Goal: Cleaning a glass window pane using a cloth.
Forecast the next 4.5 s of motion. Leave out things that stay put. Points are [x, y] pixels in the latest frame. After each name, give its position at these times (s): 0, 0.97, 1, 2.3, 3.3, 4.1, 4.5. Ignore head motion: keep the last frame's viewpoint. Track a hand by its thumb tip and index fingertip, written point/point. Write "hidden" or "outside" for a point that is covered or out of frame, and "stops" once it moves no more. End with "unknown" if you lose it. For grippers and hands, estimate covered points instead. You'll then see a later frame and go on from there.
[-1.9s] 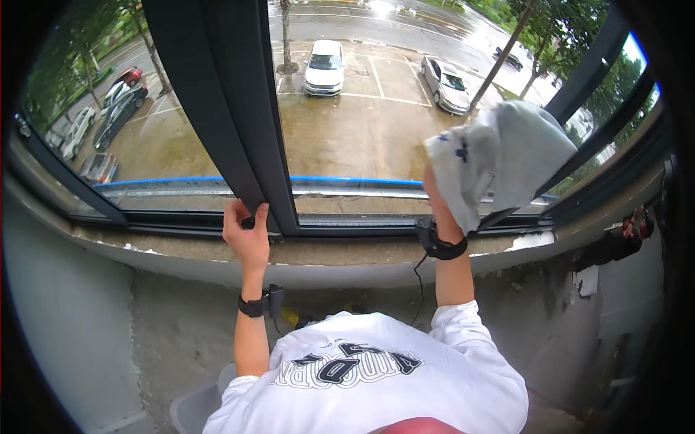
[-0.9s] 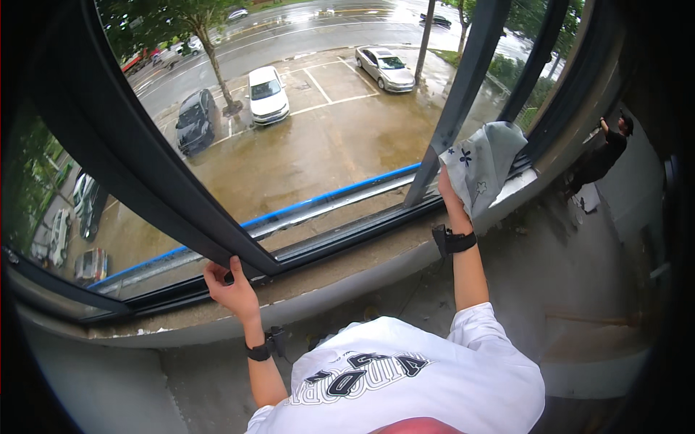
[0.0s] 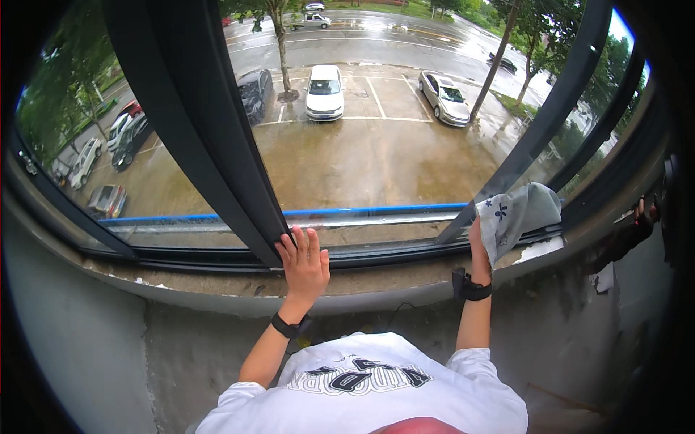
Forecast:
pale floral-print cloth: [515, 217] [479, 214] [478, 213] [487, 155] [453, 187] [536, 84] [402, 167]
dark-framed sliding window pane: [402, 114] [453, 116] [456, 116] [447, 113] [475, 114] [476, 115] [491, 115]
left hand: [322, 252]/[309, 229] [354, 256]/[366, 231] [354, 256]/[370, 232] [335, 213]/[328, 217] [338, 215]/[327, 216] [337, 215]/[322, 214] [327, 210]/[322, 201]
right hand: [475, 217]/[485, 204] [449, 208]/[450, 189] [449, 209]/[450, 189] [480, 148]/[470, 124] [441, 170]/[430, 150] [486, 24]/outside [424, 163]/[404, 113]

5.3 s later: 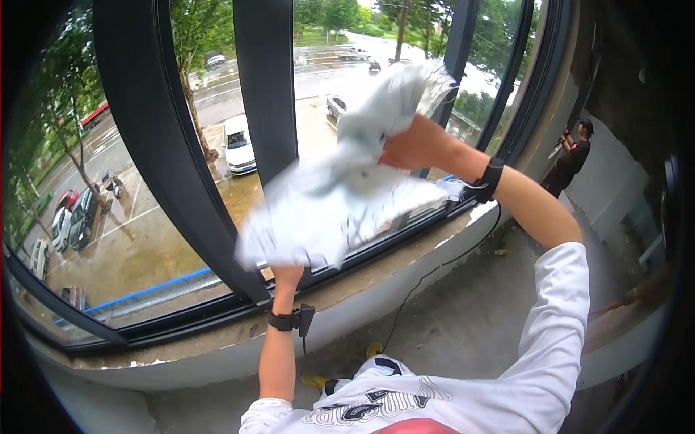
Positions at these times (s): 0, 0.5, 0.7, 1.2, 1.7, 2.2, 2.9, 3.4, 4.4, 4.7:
pale floral-print cloth: [347, 179] [357, 11] [527, 34] [407, 188] [393, 14] [445, 44] [474, 118] [461, 89] [461, 93] [450, 116]
dark-framed sliding window pane: [396, 114] [372, 110] [384, 111] [392, 106] stops
left hand: [310, 229]/[295, 231] [297, 232]/[284, 238] [288, 229]/[288, 234] [286, 227]/[282, 232] [286, 227]/[282, 233] [285, 224]/[282, 231] [285, 224]/[279, 230] [289, 226]/[283, 232] stops
right hand: [380, 155]/[359, 133] outside outside [415, 184]/[413, 157] [431, 17]/outside [461, 55]/[467, 39] [489, 98]/[474, 93] [446, 70]/[466, 52] [451, 67]/[469, 49] [438, 105]/[448, 91]

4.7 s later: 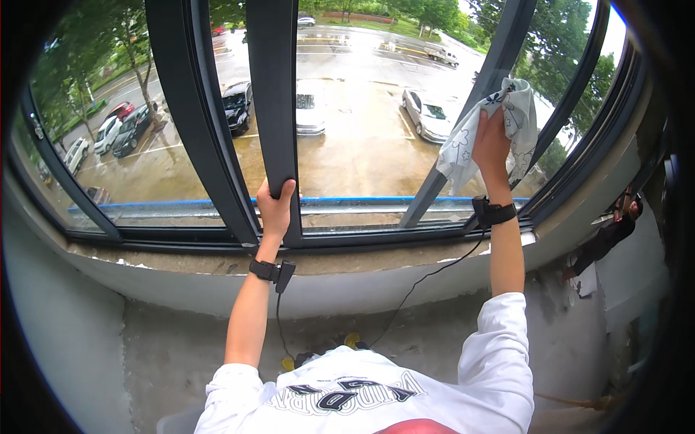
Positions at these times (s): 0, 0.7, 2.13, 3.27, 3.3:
pale floral-print cloth: [491, 128] [504, 138] [503, 116] [434, 32] [455, 37]
dark-framed sliding window pane: [429, 98] [446, 97] [423, 116] [414, 111] [417, 110]
left hand: [291, 180]/[290, 185] [314, 182]/[310, 185] [311, 182]/[313, 189] stops
right hand: [480, 111]/[496, 101] [496, 124]/[505, 118] [491, 90]/[503, 80] outside outside

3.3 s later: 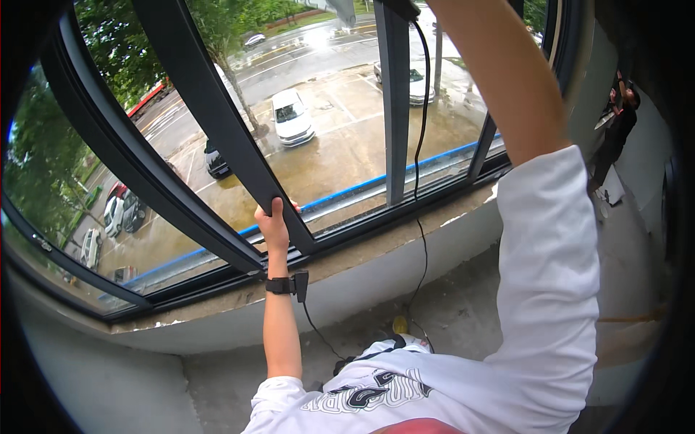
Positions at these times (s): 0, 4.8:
pale floral-print cloth: [339, 9] [500, 29]
dark-framed sliding window pane: [347, 92] [373, 114]

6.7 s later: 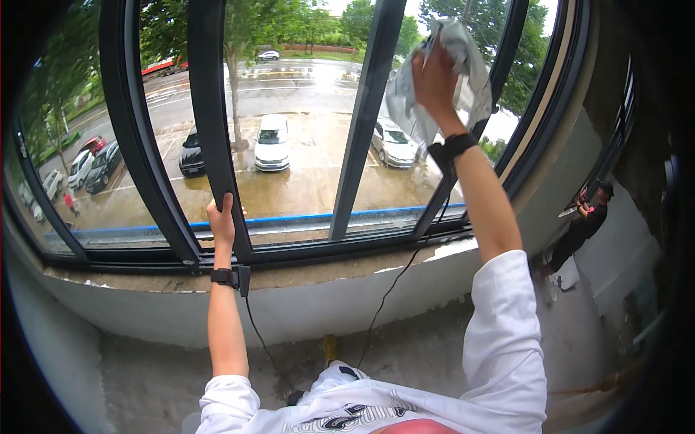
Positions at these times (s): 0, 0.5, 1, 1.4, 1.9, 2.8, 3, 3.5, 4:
pale floral-print cloth: [440, 85] [482, 24] [482, 34] [453, 62] [419, 80] [399, 66] [421, 36] [419, 61] [421, 94]
dark-framed sliding window pane: [358, 109] [352, 111] [354, 114] [353, 114] [354, 114] [355, 113] [353, 112] [348, 122] [347, 121]
right hand: [416, 55]/[434, 41] outside outside [423, 31]/[436, 14] [380, 82]/[388, 69] [362, 66]/[372, 66] outside outside [408, 63]/[418, 52]

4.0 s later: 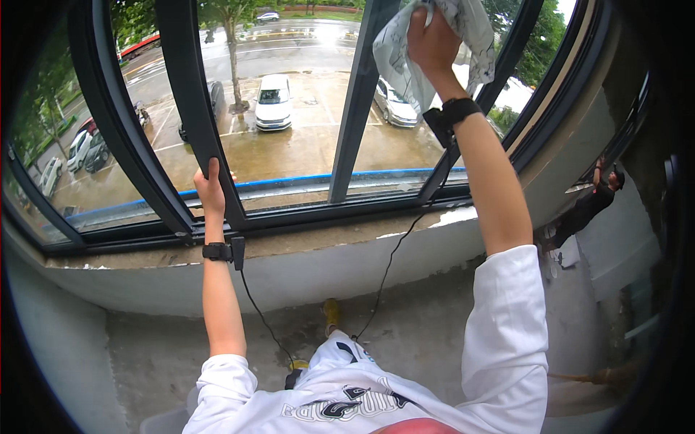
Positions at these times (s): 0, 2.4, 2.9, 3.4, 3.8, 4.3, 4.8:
pale floral-print cloth: [432, 46] [409, 44] [412, 55] [415, 66] [417, 75] [454, 36] [490, 2]
dark-framed sliding window pane: [347, 74] [341, 91] [347, 77] [352, 79] [355, 79] [347, 78] [335, 85]
left hand: [211, 159]/[222, 170] [214, 154]/[225, 164] [210, 162]/[218, 177] [197, 170]/[216, 179] stops
right hand: [418, 11]/[430, 2] outside unknown

